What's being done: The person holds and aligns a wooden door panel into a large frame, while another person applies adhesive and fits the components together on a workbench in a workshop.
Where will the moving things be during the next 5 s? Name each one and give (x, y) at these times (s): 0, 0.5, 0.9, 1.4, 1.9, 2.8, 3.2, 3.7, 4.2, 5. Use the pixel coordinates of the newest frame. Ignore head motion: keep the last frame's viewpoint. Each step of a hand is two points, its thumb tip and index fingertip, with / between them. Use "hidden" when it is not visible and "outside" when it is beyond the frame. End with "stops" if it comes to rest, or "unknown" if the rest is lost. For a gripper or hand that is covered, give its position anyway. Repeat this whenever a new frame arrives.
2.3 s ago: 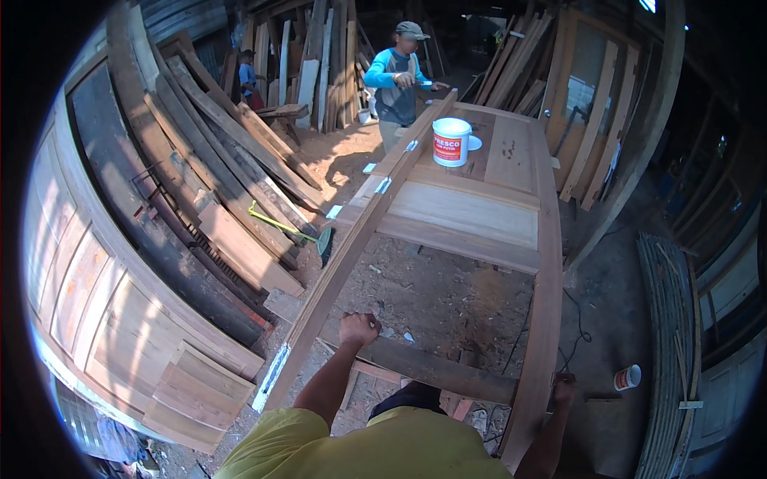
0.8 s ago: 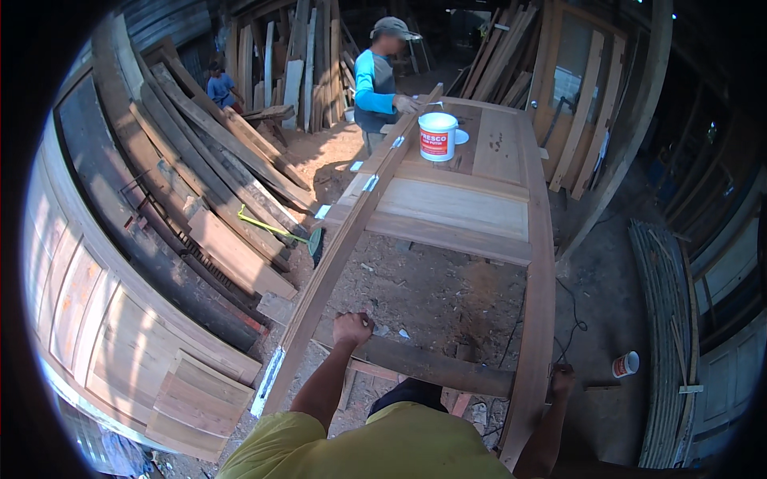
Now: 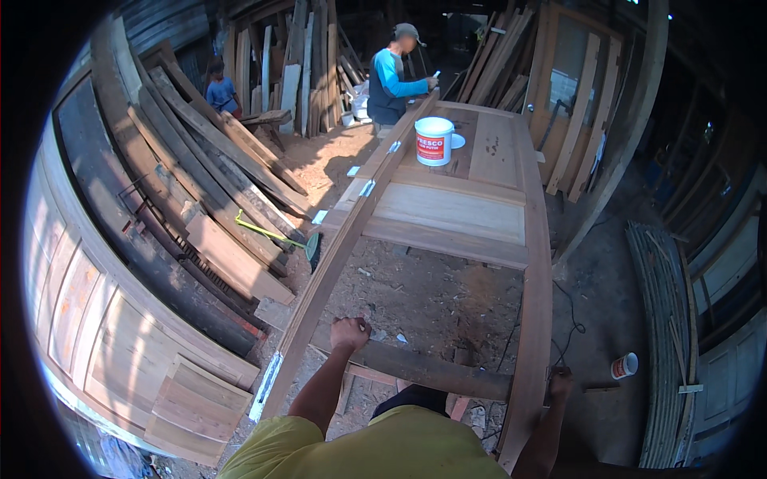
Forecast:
left hand: (366, 325)/(361, 327) (365, 327)/(359, 328) (367, 326)/(360, 327) (367, 326)/(360, 328) (367, 322)/(360, 329) (364, 345)/(361, 336) (353, 370)/(347, 352) (350, 369)/(349, 349) (354, 374)/(353, 354) outside
right hand: (552, 369)/(555, 368) (550, 368)/(553, 369) (553, 366)/(554, 369) (554, 367)/(554, 369) (555, 366)/(555, 368) (550, 368)/(553, 368) (554, 364)/(552, 365) (553, 362)/(550, 364) (557, 365)/(562, 365) (334, 299)/(339, 286)

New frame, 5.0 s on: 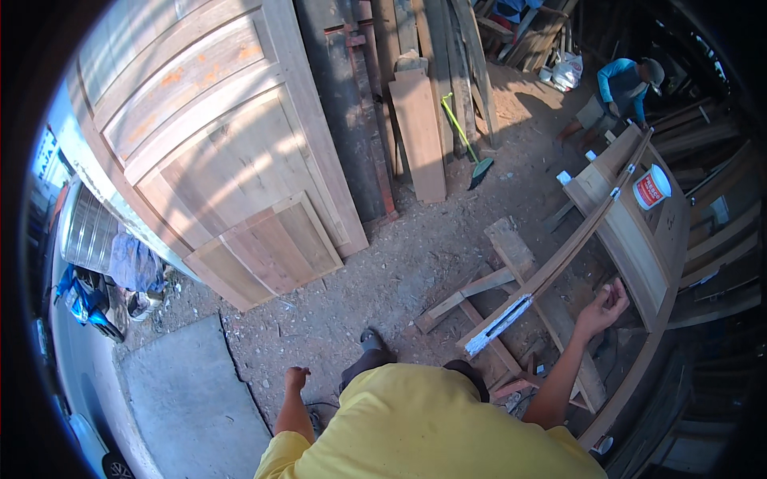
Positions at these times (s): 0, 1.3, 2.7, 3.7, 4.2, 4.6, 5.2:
wide wooden board with tenon ends: (418, 135) (418, 135) (364, 288) (402, 451) (456, 456) (554, 415) (607, 230)
left hand: (311, 368)/(309, 373) (287, 232)/(286, 235) (304, 208)/(324, 205) (367, 471)/(372, 459) outside outside/(548, 475) (731, 396)/(720, 339)
right hand: (608, 288)/(615, 281) (426, 88)/(431, 97) (410, 289)/(385, 270) outside outside/(348, 462) (453, 466)/(441, 454) (528, 389)/(522, 380)

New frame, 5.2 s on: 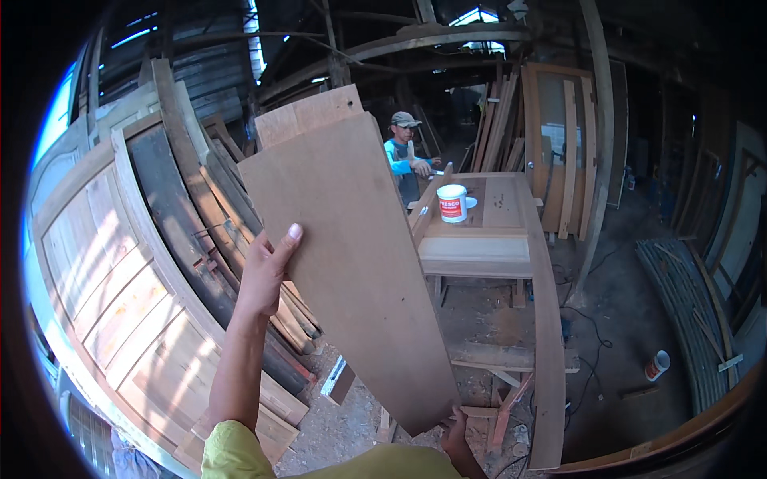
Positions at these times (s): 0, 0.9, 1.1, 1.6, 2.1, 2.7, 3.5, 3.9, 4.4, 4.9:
wide wooden board with tenon ends: (354, 263) (499, 376) (508, 382) (502, 369) (504, 362) (510, 359) (491, 362) stops
left hand: (296, 222)/(304, 226) (411, 363)/(414, 368) (424, 373)/(426, 378) (425, 366)/(431, 369) (417, 363)/(423, 377) (423, 344)/(423, 347) (464, 346)/(450, 336) stops
right hand: (454, 405)/(449, 404) (646, 356)/(644, 354) (647, 355)/(642, 358) (637, 337)/(636, 344) (615, 342)/(622, 339) (526, 341)/(541, 329) (536, 346)/(550, 337) stops

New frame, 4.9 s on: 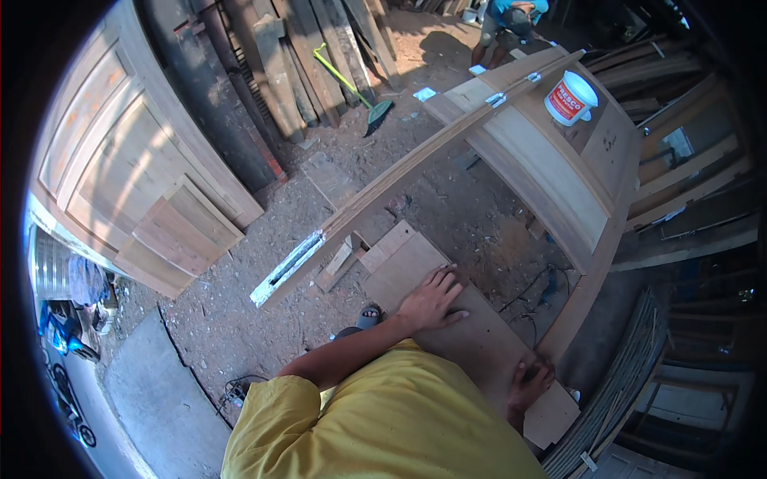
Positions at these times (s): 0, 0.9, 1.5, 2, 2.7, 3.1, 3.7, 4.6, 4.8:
wide wooden board with tenon ends: (470, 329) (481, 343) stops
left hand: (466, 313)/(458, 286) (457, 306)/(454, 277) (454, 306)/(452, 275) (451, 302)/(450, 275) (454, 305)/(451, 274) stops

